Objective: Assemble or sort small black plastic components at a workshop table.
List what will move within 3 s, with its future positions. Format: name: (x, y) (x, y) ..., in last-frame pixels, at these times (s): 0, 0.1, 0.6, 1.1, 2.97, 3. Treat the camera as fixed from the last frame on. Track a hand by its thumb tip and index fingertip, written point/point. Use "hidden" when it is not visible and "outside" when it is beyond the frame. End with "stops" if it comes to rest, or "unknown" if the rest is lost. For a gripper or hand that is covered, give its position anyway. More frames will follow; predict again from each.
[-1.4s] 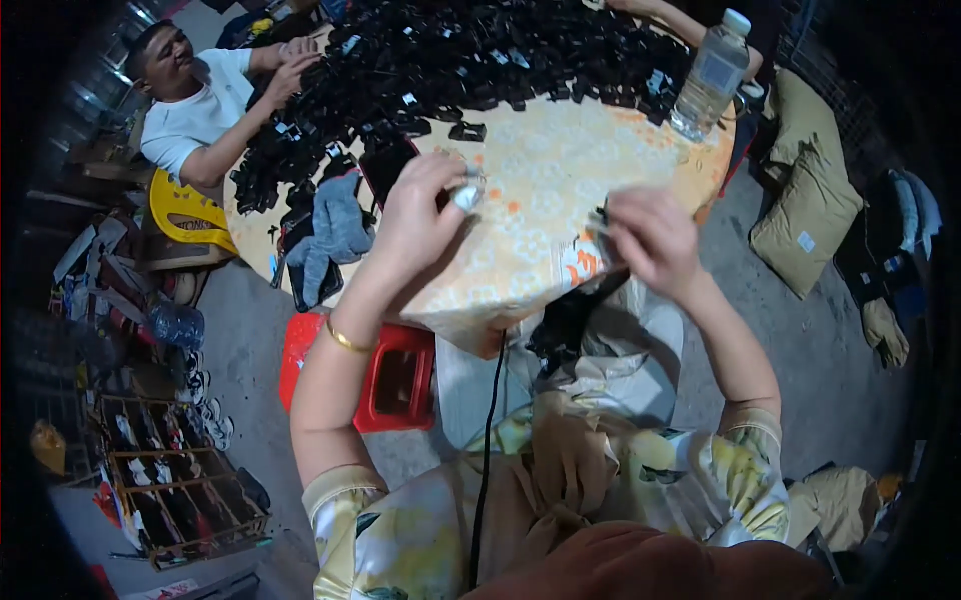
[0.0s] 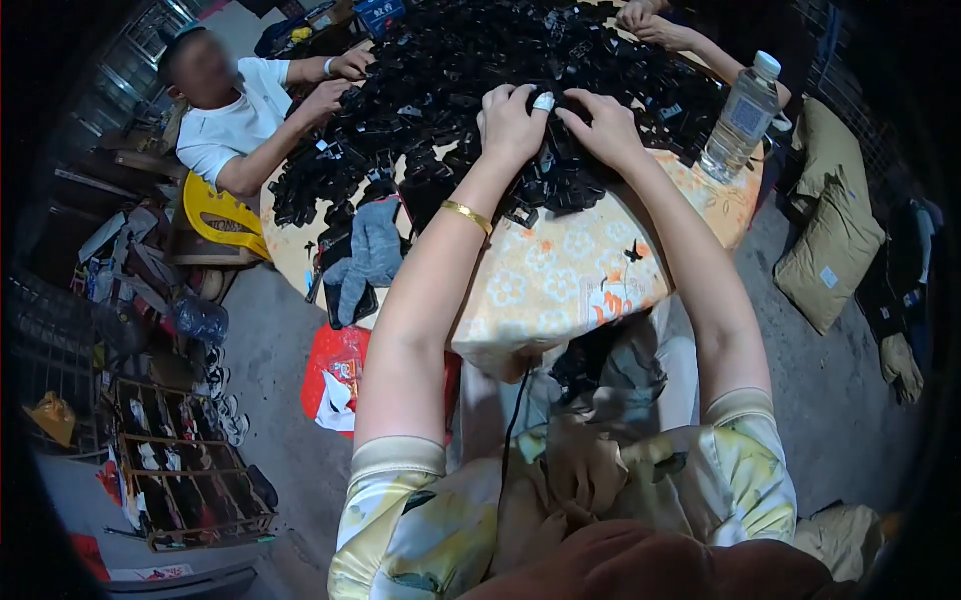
small black plastic part: hidden hidden (642, 175) (636, 208) hidden hidden
left hand: (548, 102)/(531, 88) (557, 107)/(544, 91) (590, 202)/(602, 189) (602, 187)/(602, 178) (605, 190)/(605, 151) (607, 194)/(608, 152)
right hand: (562, 114)/(569, 95) (572, 112)/(575, 97) (647, 182)/(642, 151) (649, 220)/(641, 187) (618, 194)/(615, 174) (616, 196)/(614, 175)

